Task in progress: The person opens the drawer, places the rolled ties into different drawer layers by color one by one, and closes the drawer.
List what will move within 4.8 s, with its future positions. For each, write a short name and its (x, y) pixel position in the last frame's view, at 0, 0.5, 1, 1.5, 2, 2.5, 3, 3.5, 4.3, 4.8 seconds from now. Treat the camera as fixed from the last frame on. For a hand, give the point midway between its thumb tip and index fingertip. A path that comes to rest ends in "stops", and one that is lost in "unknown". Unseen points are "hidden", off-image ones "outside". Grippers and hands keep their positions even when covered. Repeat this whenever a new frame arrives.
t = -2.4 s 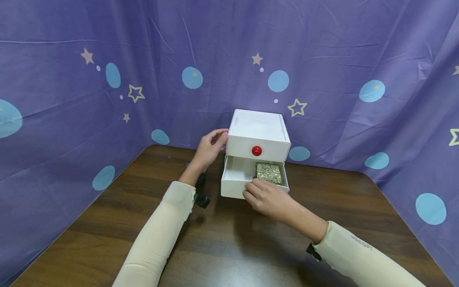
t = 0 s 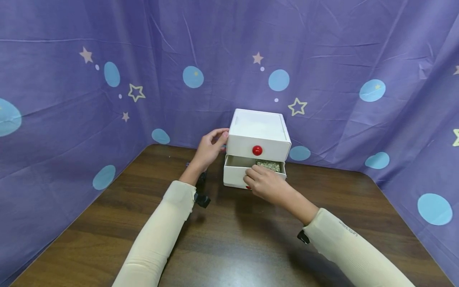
right hand: (243, 180) (243, 178) (244, 174) (245, 172) (246, 171) (245, 169) (245, 170) (248, 166) (281, 138) (283, 144)

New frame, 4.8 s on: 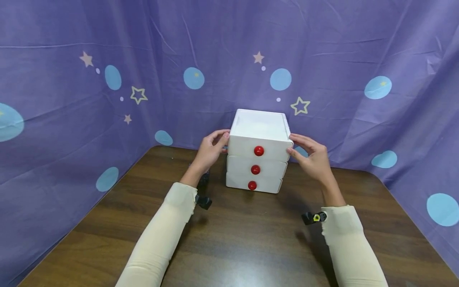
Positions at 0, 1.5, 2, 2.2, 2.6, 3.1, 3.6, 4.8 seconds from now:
left hand: (225, 132) (238, 175) (246, 186) (249, 187) (251, 189) (250, 188) (250, 188) (250, 194)

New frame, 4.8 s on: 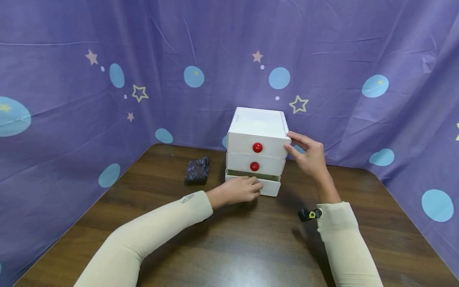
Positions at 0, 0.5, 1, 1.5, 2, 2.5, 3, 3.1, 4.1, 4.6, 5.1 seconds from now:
white drawer with red knob: (252, 183) (253, 184) (253, 186) (252, 187) (252, 189) (252, 190) (253, 194) (253, 195) (252, 201) stops
left hand: (249, 190) (248, 194) (249, 199) (249, 202) (249, 205) (249, 207) (249, 215) (249, 217) (249, 228) (250, 229) (233, 198)

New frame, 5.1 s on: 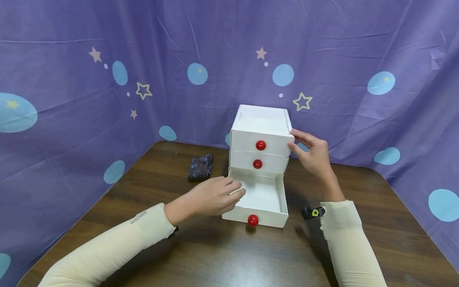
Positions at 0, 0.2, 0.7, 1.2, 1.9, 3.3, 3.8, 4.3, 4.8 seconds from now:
dark patterned rolled tie: (201, 167) (201, 167) (201, 167) (204, 168) (205, 165) (206, 161) (212, 165) (231, 174) (246, 184)
left hand: (235, 195) (225, 186) (208, 174) (201, 171) (201, 165) (203, 163) (209, 166) (225, 173) (240, 183)

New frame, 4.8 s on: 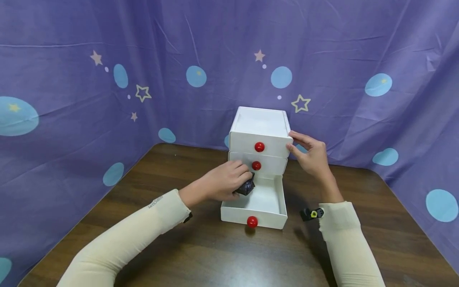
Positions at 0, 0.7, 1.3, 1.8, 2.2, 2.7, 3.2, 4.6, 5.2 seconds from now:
left hand: (239, 184) (246, 190) (253, 194) (253, 194) (252, 193) (251, 202) (253, 219) (250, 229) (250, 227)

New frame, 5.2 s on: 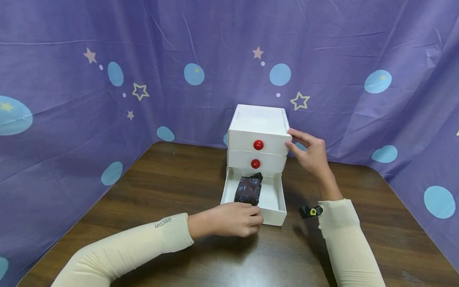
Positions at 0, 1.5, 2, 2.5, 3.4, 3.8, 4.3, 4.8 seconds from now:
white drawer with red knob: (253, 197) (252, 194) (252, 192) (252, 190) (253, 189) (252, 188) stops
left hand: (249, 225) (246, 216) (246, 213) (247, 209) (248, 207) (249, 204) (248, 200) (248, 195)

